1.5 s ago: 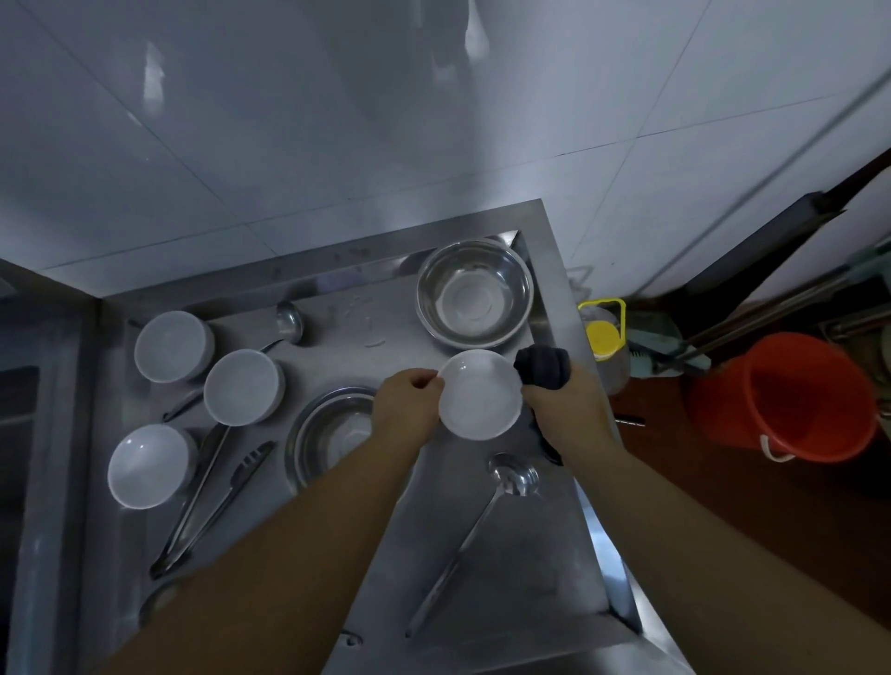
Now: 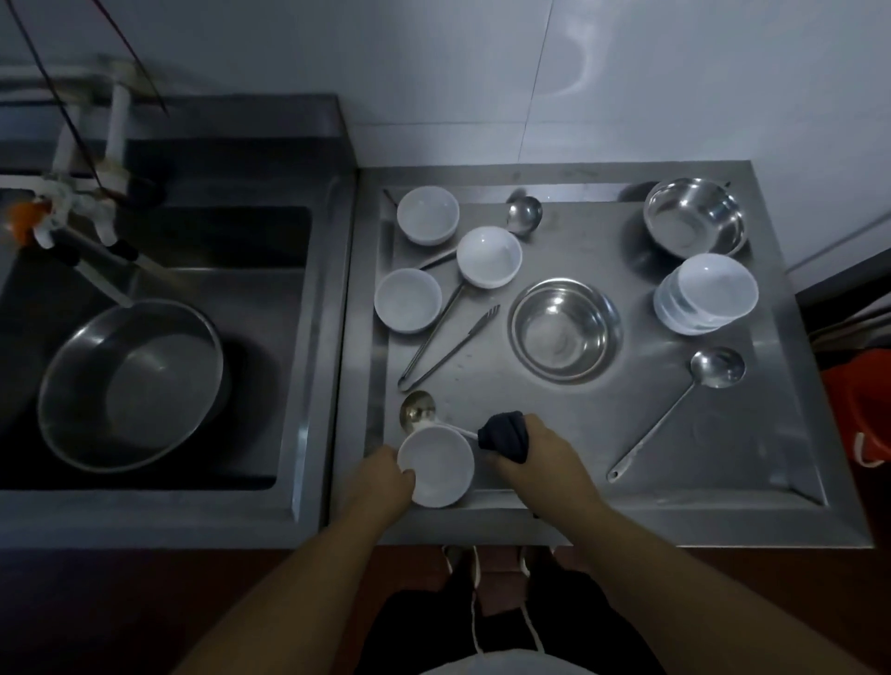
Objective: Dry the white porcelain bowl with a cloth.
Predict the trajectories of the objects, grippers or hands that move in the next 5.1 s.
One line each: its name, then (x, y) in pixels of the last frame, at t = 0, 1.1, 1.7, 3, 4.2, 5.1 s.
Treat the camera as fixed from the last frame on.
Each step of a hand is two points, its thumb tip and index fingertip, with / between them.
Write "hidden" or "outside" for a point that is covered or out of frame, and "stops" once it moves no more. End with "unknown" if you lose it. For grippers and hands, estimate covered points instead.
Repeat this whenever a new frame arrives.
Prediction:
dark cloth with purple patch: (504, 436) (511, 242) (550, 114) (543, 152) (566, 328) (583, 108)
white porcelain bowl: (436, 465) (469, 261) (495, 179) (460, 130) (546, 146) (470, 193)
left hand: (407, 469)/(396, 461) (489, 274)/(489, 256) (504, 77)/(569, 123) (504, 34)/(497, 1) (448, 181)/(519, 216) (527, 141)/(577, 117)
right hand: (496, 457)/(514, 447) (507, 266)/(511, 208) (561, 194)/(516, 77) (538, 141)/(514, 140) (711, 3)/(546, 104) (549, 122)/outside

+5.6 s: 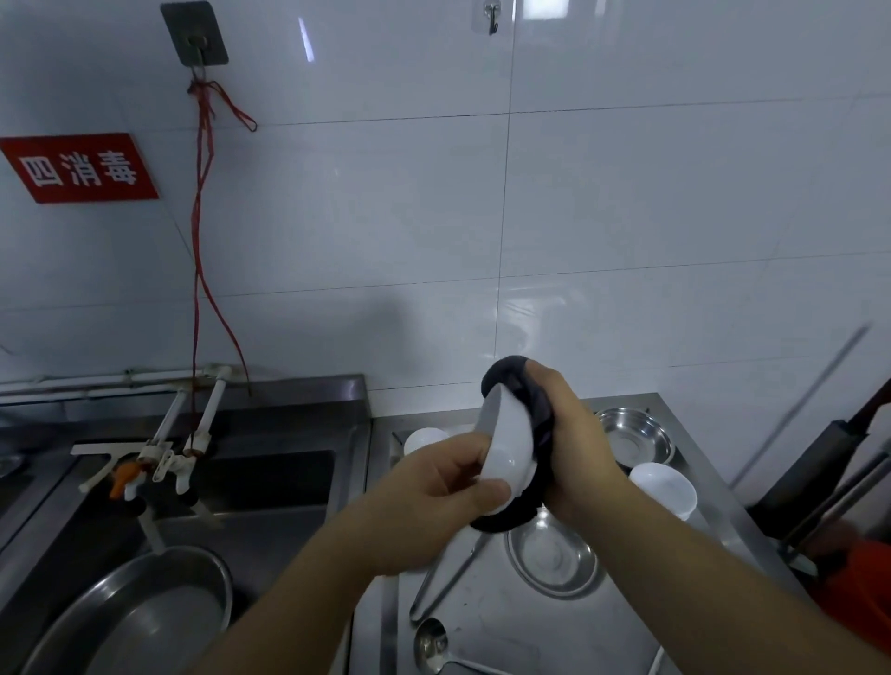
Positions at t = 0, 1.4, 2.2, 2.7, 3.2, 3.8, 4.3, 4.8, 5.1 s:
dark cloth with purple patch: (532, 438) (537, 537) (554, 506) (538, 483) (565, 516) (672, 596) (788, 653) (807, 640) (799, 638)
white porcelain bowl: (507, 445) (536, 467) (544, 454) (505, 415) (516, 437) (619, 527) (710, 605) (738, 627) (738, 627)
left hand: (500, 479)/(519, 458) (535, 489)/(540, 494) (540, 492)/(558, 472) (530, 443)/(541, 435) (554, 483)/(574, 474) (576, 524)/(590, 517) (676, 590)/(678, 581) (700, 619)/(698, 611) (700, 622)/(700, 610)
right hand: (519, 368)/(494, 391) (549, 398)/(525, 432) (559, 386)/(527, 416) (534, 391)/(504, 409) (541, 429)/(537, 433) (659, 514)/(648, 515) (747, 607)/(766, 611) (788, 634)/(793, 627) (788, 632)/(792, 620)

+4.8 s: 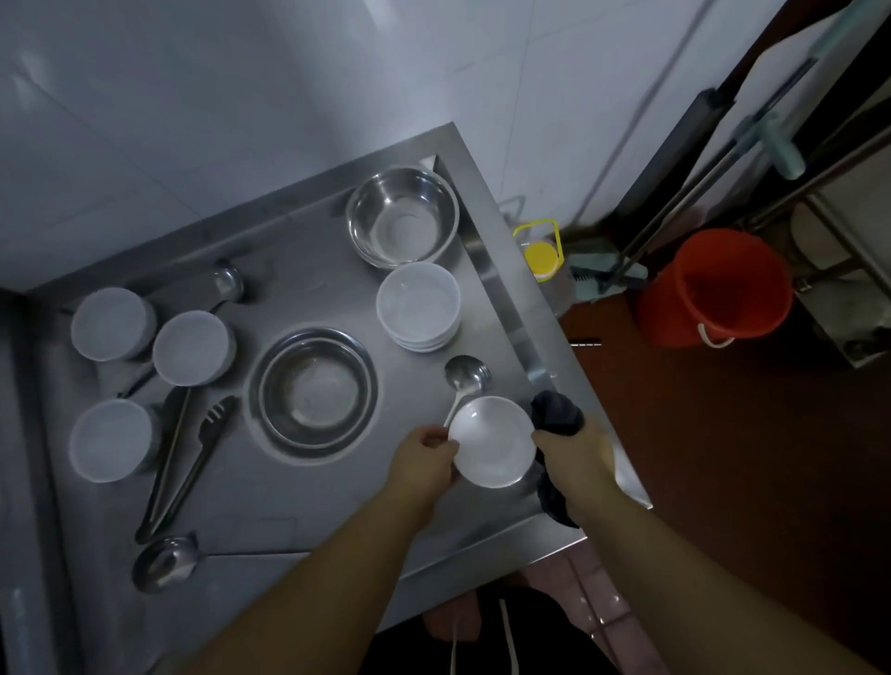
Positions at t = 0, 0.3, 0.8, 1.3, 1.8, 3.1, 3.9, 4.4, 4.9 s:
dark cloth with purple patch: (555, 438) (556, 427) (568, 401) (321, 461) (177, 496) (14, 498) outside outside hidden
white porcelain bowl: (113, 440) (113, 440) (113, 440) (113, 440) (113, 440) (73, 486) outside outside outside
left hand: (452, 447)/(452, 437) (459, 441)/(460, 430) (425, 446)/(426, 434) (222, 536)/(226, 513) (89, 535)/(100, 532) (25, 519)/(48, 508) outside outside unknown
right hand: (538, 438)/(546, 426) (543, 428)/(556, 406) (548, 415)/(565, 398) (330, 480)/(326, 459) (189, 508)/(192, 497) outside/(3, 441) outside outside unknown

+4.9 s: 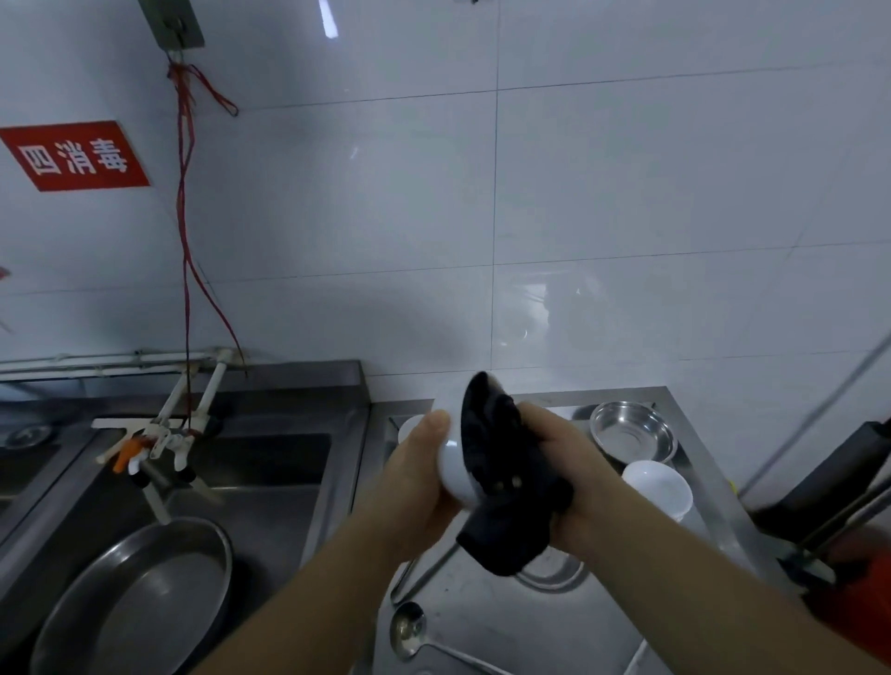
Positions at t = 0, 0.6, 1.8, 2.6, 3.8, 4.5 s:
dark cloth with purple patch: (507, 480) (548, 492) (537, 509) (520, 376) (559, 446) (519, 479)
white porcelain bowl: (458, 445) (481, 427) (470, 404) (517, 458) (516, 419) (513, 396)
left hand: (466, 409)/(508, 426) (490, 398)/(483, 393) (417, 393)/(445, 386) (524, 440)/(534, 414) (491, 398)/(517, 383) (510, 406)/(522, 380)
right hand: (487, 410)/(473, 443) (509, 428)/(496, 445) (536, 406)/(503, 437) (515, 383)/(504, 354) (553, 344)/(526, 357) (531, 372)/(503, 386)

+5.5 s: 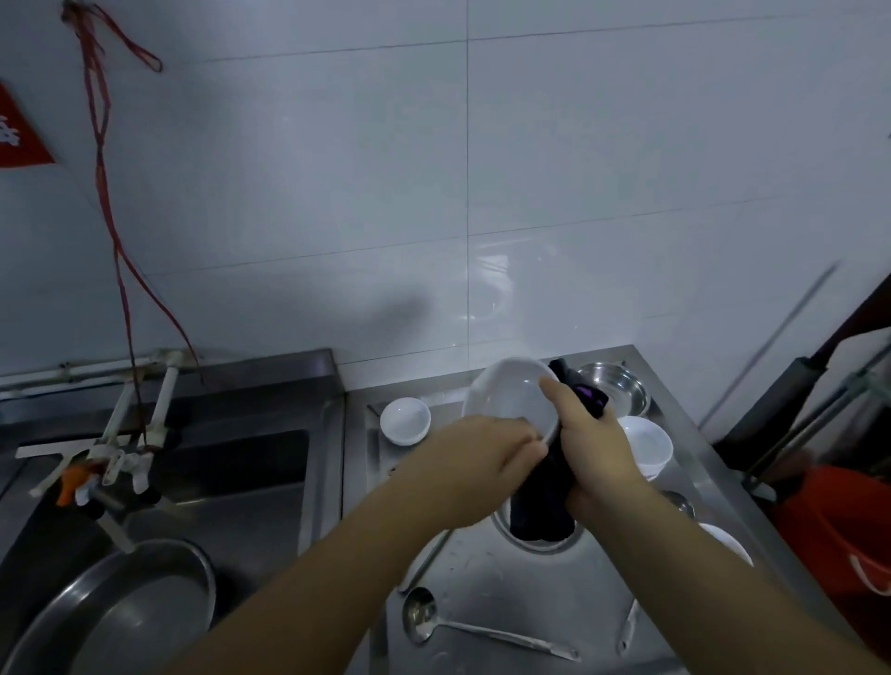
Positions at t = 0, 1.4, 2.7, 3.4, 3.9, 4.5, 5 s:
dark cloth with purple patch: (547, 480) (816, 566) (789, 525) (559, 479) (512, 479) (528, 495) (553, 466)
white porcelain bowl: (511, 401) (746, 538) (718, 545) stops
white porcelain bowl: (459, 449) (459, 449) (459, 449) (459, 449) (459, 449) (454, 439) (486, 458)
left hand: (532, 437)/(529, 453) (714, 523)/(713, 521) (674, 531)/(664, 521) (483, 518)/(474, 508) (435, 451)/(424, 459) (436, 443)/(434, 448) (473, 467)/(471, 471)
right hand: (540, 380)/(536, 389) (791, 549)/(806, 534) (775, 536)/(783, 512) (564, 487)/(554, 474) (521, 487)/(514, 477) (514, 483)/(522, 470) (555, 415)/(534, 439)

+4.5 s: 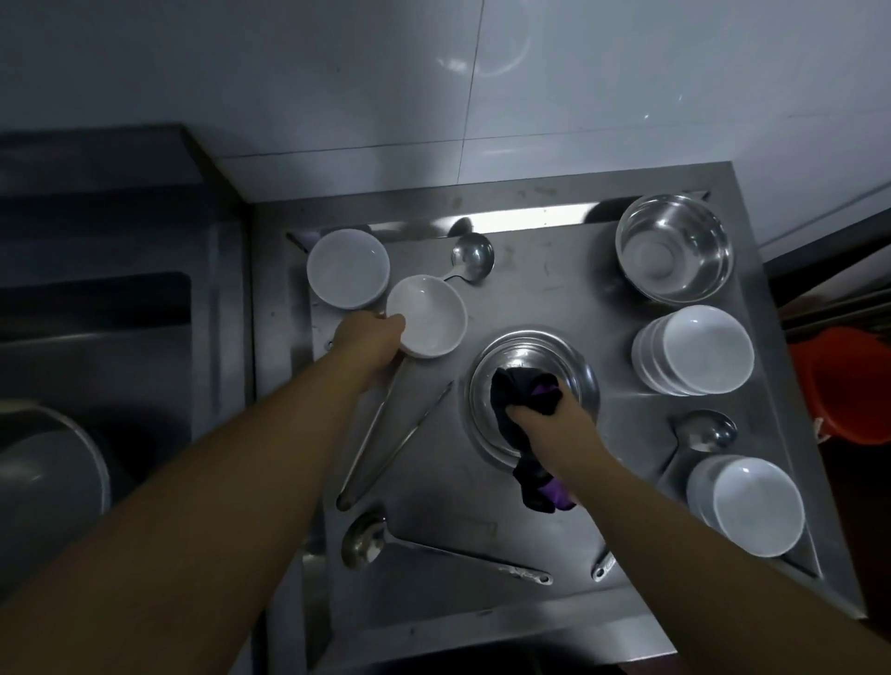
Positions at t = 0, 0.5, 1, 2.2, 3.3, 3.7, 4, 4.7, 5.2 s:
dark cloth with purple patch: (528, 425) (604, 470) outside outside outside outside outside outside outside
white porcelain bowl: (426, 316) (478, 413) (653, 609) outside outside outside outside outside (431, 631)
left hand: (398, 322)/(394, 323) (453, 428)/(450, 429) (705, 652)/(651, 547) unknown
right hand: (510, 405)/(525, 382) (640, 388)/(577, 411) (809, 672)/(815, 616) unknown

